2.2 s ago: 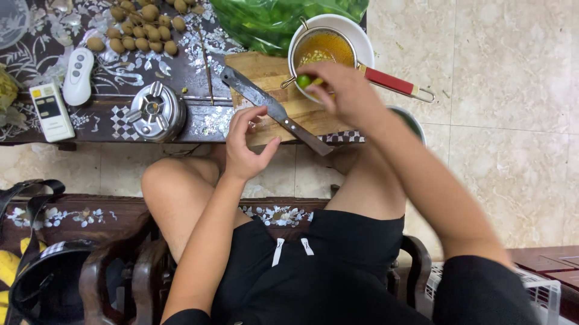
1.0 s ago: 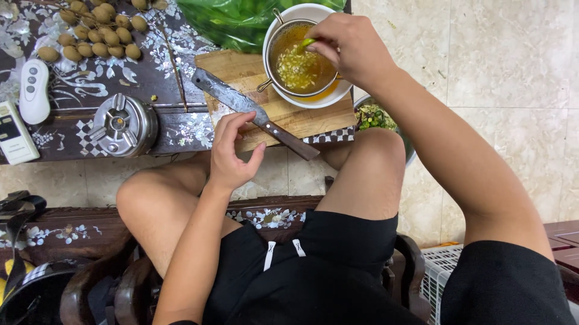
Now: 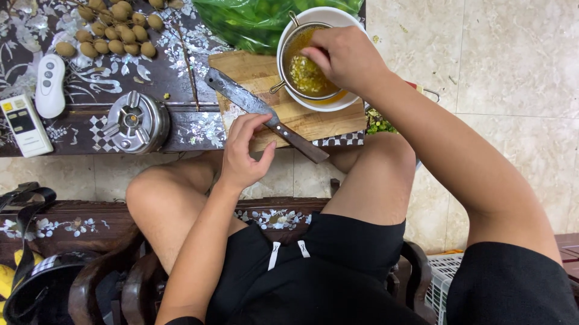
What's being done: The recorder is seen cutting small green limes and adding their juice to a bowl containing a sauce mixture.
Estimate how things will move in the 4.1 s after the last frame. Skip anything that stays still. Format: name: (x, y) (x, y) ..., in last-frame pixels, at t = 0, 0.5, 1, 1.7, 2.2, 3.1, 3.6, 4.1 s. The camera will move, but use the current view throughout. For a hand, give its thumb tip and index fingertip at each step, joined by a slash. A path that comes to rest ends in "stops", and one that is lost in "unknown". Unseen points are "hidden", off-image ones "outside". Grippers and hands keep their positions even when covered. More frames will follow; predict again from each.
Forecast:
knife with wooden handle: (266, 116) (266, 116) (266, 116) (266, 116) (266, 116) (280, 126) (265, 129) (281, 133)
small green lime: (308, 52) (467, 84) hidden hidden hidden hidden hidden hidden
small green lime: hidden hidden hidden hidden (276, 142) (248, 129) stops
left hand: (272, 143)/(268, 117) (274, 144)/(270, 117) (267, 145)/(263, 126) (257, 138)/(247, 114) (264, 152)/(251, 131) (249, 135)/(246, 120) stops
right hand: (304, 53)/(319, 52) (462, 87)/(464, 91) (438, 42)/(432, 29) outside (276, 146)/(273, 127) (298, 162)/(301, 156) (283, 168)/(290, 158) (300, 179)/(305, 166)

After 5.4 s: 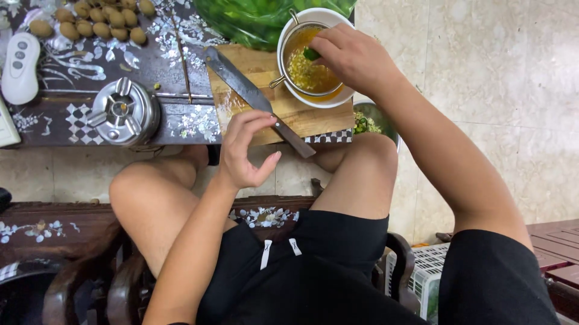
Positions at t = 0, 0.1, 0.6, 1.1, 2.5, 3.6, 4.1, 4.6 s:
left hand: (277, 153)/(270, 121) (277, 154)/(271, 122) (278, 153)/(277, 124) (277, 151)/(277, 125) (276, 152)/(276, 131) (265, 135)/(262, 116) (246, 130)/(241, 112) (282, 170)/(284, 156)
right hand: (318, 64)/(313, 44) (313, 60)/(312, 43) (305, 57)/(321, 54) (321, 56)/(322, 41) unknown

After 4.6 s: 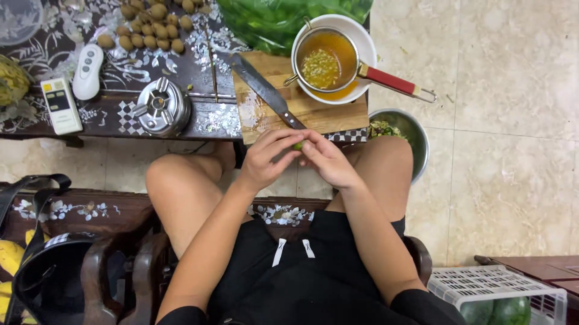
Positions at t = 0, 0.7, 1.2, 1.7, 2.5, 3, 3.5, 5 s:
knife with wooden handle: (276, 104) (279, 117) (292, 110) (291, 106) (272, 117) (270, 118) (271, 123) (282, 98)
small green lime: (298, 144) (262, 119) hidden hidden (252, 115) (256, 109) (258, 108) (293, 115)
left hand: (297, 153)/(299, 138) (265, 125)/(258, 110) (274, 115)/(268, 91) (294, 73)/(294, 45) (254, 120)/(253, 107) (257, 116)/(253, 102) (256, 115)/(253, 107) (282, 135)/(275, 110)
right hand: (306, 144)/(295, 137) (295, 154)/(301, 137) (305, 150)/(310, 135) (304, 152)/(308, 135) (285, 158)/(287, 142) (285, 158)/(290, 141) (292, 165)/(296, 148) (298, 125)/(290, 112)

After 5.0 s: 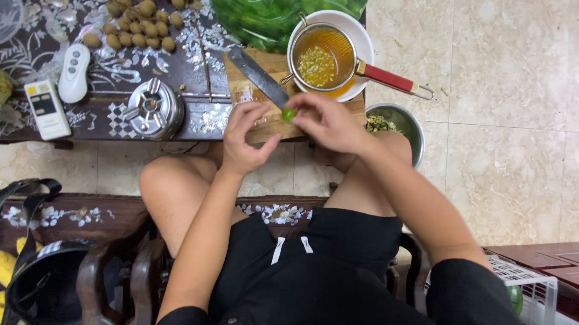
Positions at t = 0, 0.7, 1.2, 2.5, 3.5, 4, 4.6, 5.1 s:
small green lime: (289, 114) (316, 51) (311, 53) hidden hidden hidden hidden hidden
small green lime: hidden hidden hidden hidden hidden hidden (273, 58) (267, 150)
left hand: (279, 134)/(271, 110) (277, 126)/(273, 100) (277, 127)/(275, 103) (277, 129)/(276, 103) (276, 131)/(276, 115) (269, 125)/(267, 107) (253, 127)/(248, 109) (262, 156)/(258, 144)
right hand: (294, 124)/(286, 111) (315, 58)/(322, 48) (309, 59)/(318, 52) (300, 57)/(313, 55) (444, 82)/(456, 62) outside (266, 67)/(279, 38) (274, 152)/(272, 136)

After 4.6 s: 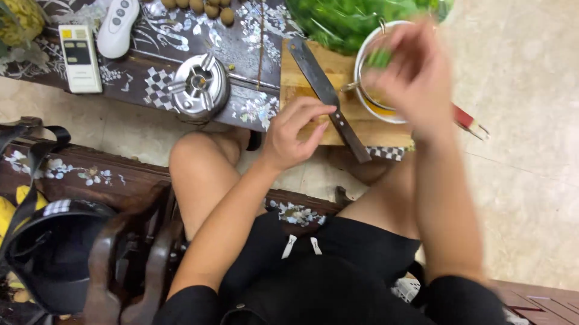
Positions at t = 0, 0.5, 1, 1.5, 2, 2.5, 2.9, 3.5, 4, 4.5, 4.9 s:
knife with wooden handle: (327, 97) (327, 97) (321, 107) (314, 111) (313, 108) (321, 132) (334, 116) (327, 104) stops
small green lime: (378, 59) (331, 152) (307, 110) (310, 108) (311, 109) (311, 109) (304, 119) (336, 139) (397, 55) (392, 49) (400, 53)
left hand: (324, 125)/(331, 107) (327, 159)/(332, 147) (306, 118)/(309, 102) (307, 115)/(308, 101) (308, 116)/(307, 103) (309, 115)/(307, 105) (306, 123)/(309, 108) (333, 148)/(336, 125) (328, 130)/(335, 102) stops
right hand: (367, 67)/(393, 39) (334, 155)/(334, 136) (336, 163)/(347, 135) (327, 155)/(334, 147) (325, 157)/(332, 147) (336, 177)/(344, 170) (350, 160)/(361, 147) (338, 146)/(336, 125) (393, 63)/(407, 52) (382, 52)/(400, 53) (403, 61)/(411, 48)

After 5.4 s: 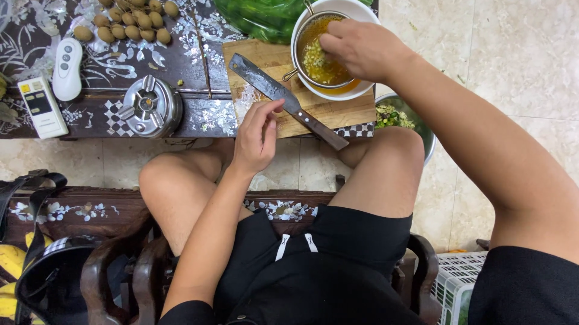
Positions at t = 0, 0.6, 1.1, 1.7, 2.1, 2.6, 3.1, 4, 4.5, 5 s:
knife with wooden handle: (287, 100) (287, 100) (287, 100) (287, 100) (287, 100) (287, 100) (287, 100) (281, 114) (282, 117) (273, 127)
small green lime: hidden hidden hidden hidden hidden hidden hidden (262, 140) (266, 127) (265, 127)
left hand: (272, 122)/(281, 101) (271, 124)/(274, 106) (276, 125)/(278, 107) (273, 120)/(271, 99) (266, 117)/(265, 95) (265, 119)/(265, 99) (265, 121)/(265, 99) (265, 147)/(260, 132) (267, 135)/(262, 123) (264, 132)/(261, 122)

